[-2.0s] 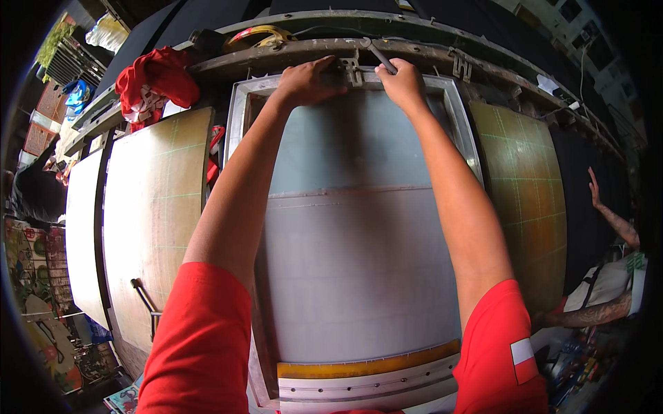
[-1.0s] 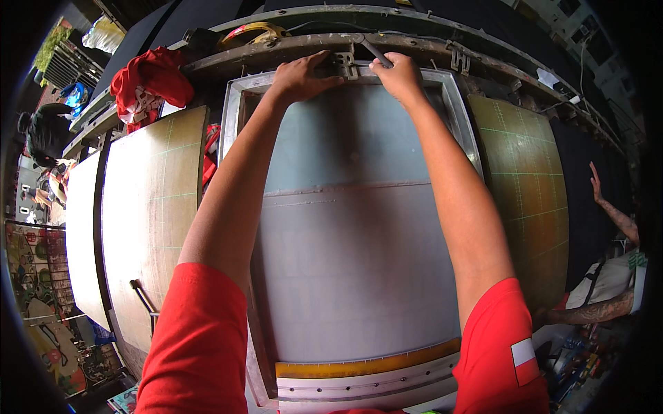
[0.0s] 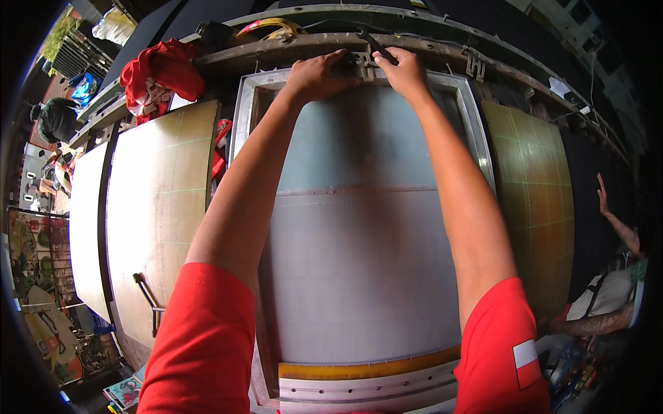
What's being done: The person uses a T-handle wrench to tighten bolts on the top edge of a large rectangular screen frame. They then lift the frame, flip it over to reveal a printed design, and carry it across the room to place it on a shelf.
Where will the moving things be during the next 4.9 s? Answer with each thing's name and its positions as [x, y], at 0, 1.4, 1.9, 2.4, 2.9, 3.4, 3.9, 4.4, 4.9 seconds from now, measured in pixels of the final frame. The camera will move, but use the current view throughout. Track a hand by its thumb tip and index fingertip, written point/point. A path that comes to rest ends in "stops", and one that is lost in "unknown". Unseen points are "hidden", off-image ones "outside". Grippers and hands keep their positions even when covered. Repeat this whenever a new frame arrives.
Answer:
small metal wrench: [378, 48] hidden [528, 340] [515, 346] [504, 354] [477, 376] [450, 376] [457, 379] [458, 380]
left hand: [358, 85]/[339, 49] [353, 82]/[334, 44] [322, 177]/[351, 166] [330, 168]/[359, 161] [278, 150]/[295, 117] [277, 403]/[264, 380] [288, 392]/[291, 382] stops
right hand: [374, 55]/[376, 55] [475, 81]/[464, 74] [527, 336]/[517, 333] [511, 345]/[503, 342] [510, 346]/[501, 341] [466, 373]/[477, 363] [448, 375]/[457, 367] [452, 379]/[462, 368] [454, 381]/[463, 368]

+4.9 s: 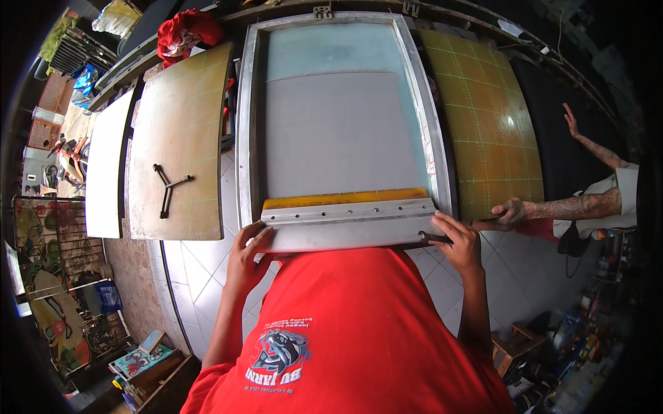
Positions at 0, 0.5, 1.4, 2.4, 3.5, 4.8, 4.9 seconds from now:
small metal wrench: [436, 238] [437, 238] [477, 207] [460, 178] [461, 177] [338, 7] [332, 2]
left hand: [270, 253]/[271, 228] [270, 252]/[269, 227] [282, 70]/[272, 38] [322, 26]/[313, 8] [325, 26]/[316, 7] stops
right hand: [433, 242]/[436, 219] [434, 242]/[436, 218] [465, 207]/[472, 195] [453, 177]/[455, 174] [454, 177]/[454, 178] [332, 14]/[337, 13] [328, 14]/[334, 13]

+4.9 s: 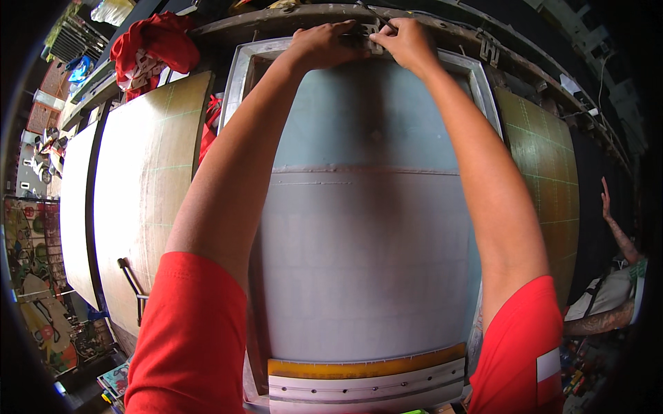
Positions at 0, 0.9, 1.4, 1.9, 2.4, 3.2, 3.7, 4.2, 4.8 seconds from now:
small metal wrench: [379, 18] [367, 28] [354, 25] [428, 17] [401, 38] [371, 47] [387, 35] [377, 36] [418, 16]
right hand: [371, 38]/[379, 36] [358, 34]/[360, 28] [356, 31]/[360, 31] [408, 10]/[414, 11] [406, 39]/[396, 30] [375, 57]/[377, 55] [400, 38]/[393, 33] [388, 41]/[383, 34] [420, 30]/[406, 19]

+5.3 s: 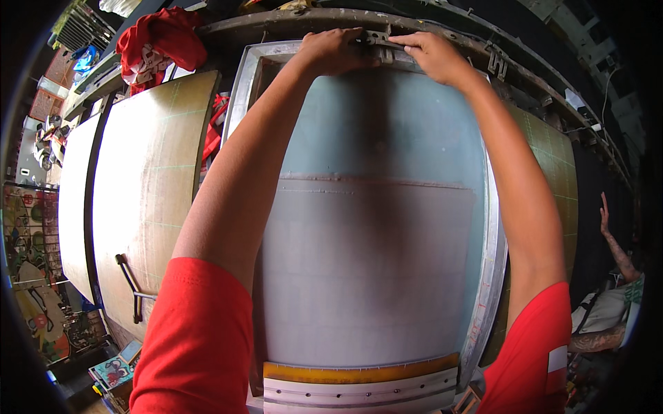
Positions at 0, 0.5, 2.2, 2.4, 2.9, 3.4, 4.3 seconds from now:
small metal wrench: [392, 43] [403, 31] [387, 47] [392, 50] [390, 52] [466, 62] [395, 62]
right hand: [405, 48]/[391, 38] [404, 39]/[401, 27] [402, 54]/[393, 44] [399, 56]/[391, 45] [398, 59]/[390, 46] [470, 71]/[467, 59] [396, 75]/[395, 77]

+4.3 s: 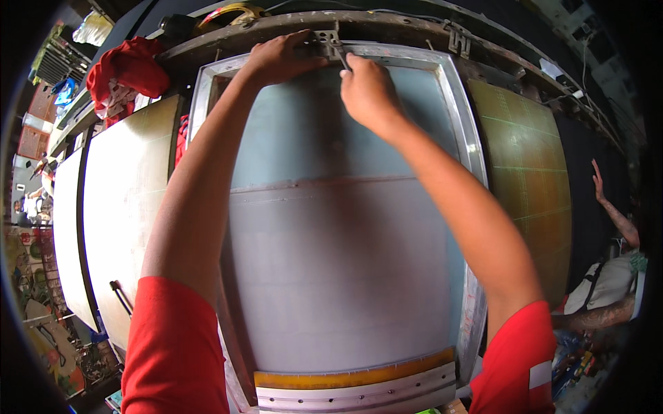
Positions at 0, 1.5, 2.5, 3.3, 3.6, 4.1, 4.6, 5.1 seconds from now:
small metal wrench: [343, 58] [325, 61] [366, 30] [419, 396] [424, 397] [430, 385] [434, 392] [479, 372]
metal squeegee with yellow blade: [357, 394] [357, 394] [357, 394] [357, 394] [357, 385] [356, 382] [352, 398] [474, 323]
left hand: [322, 65]/[301, 30] [318, 66]/[308, 33] [325, 67]/[304, 31] [292, 32]/[269, 2] [262, 345]/[256, 311] [274, 405]/[271, 394] [242, 413]/[242, 409] [511, 208]/[521, 192]
right hand: [345, 71]/[346, 73] [320, 70]/[329, 71] [366, 34]/[358, 25] [420, 395]/[417, 378] [414, 405]/[427, 380] [437, 379]/[434, 373] [448, 378]/[451, 376] [458, 374]/[471, 366]

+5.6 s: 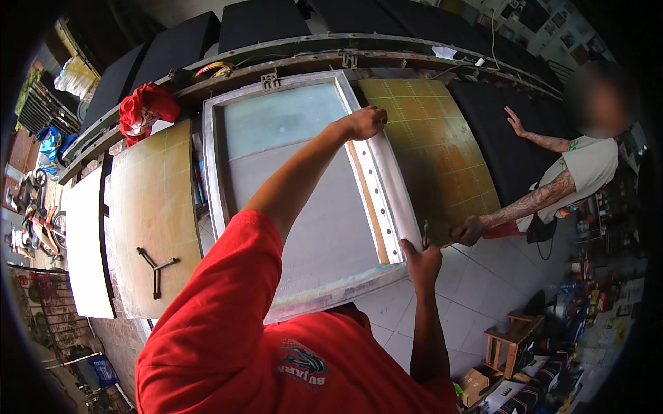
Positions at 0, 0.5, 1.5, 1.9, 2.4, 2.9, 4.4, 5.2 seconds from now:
small metal wrench: [425, 234] [429, 229] hidden hidden hidden hidden hidden [320, 64]
left hand: [383, 125]/[386, 121] [308, 142]/[313, 118] [230, 312]/[229, 301] [232, 313]/[232, 304] [237, 326]/[238, 318] [233, 327]/[230, 318] [268, 97]/[253, 74] [272, 98]/[268, 75]
right hand: [405, 243]/[418, 239] [411, 239]/[419, 238] [434, 251]/[419, 248] [430, 252]/[422, 245] [433, 264]/[426, 260] [434, 266]/[427, 262] [481, 274]/[474, 274] [323, 67]/[322, 64]

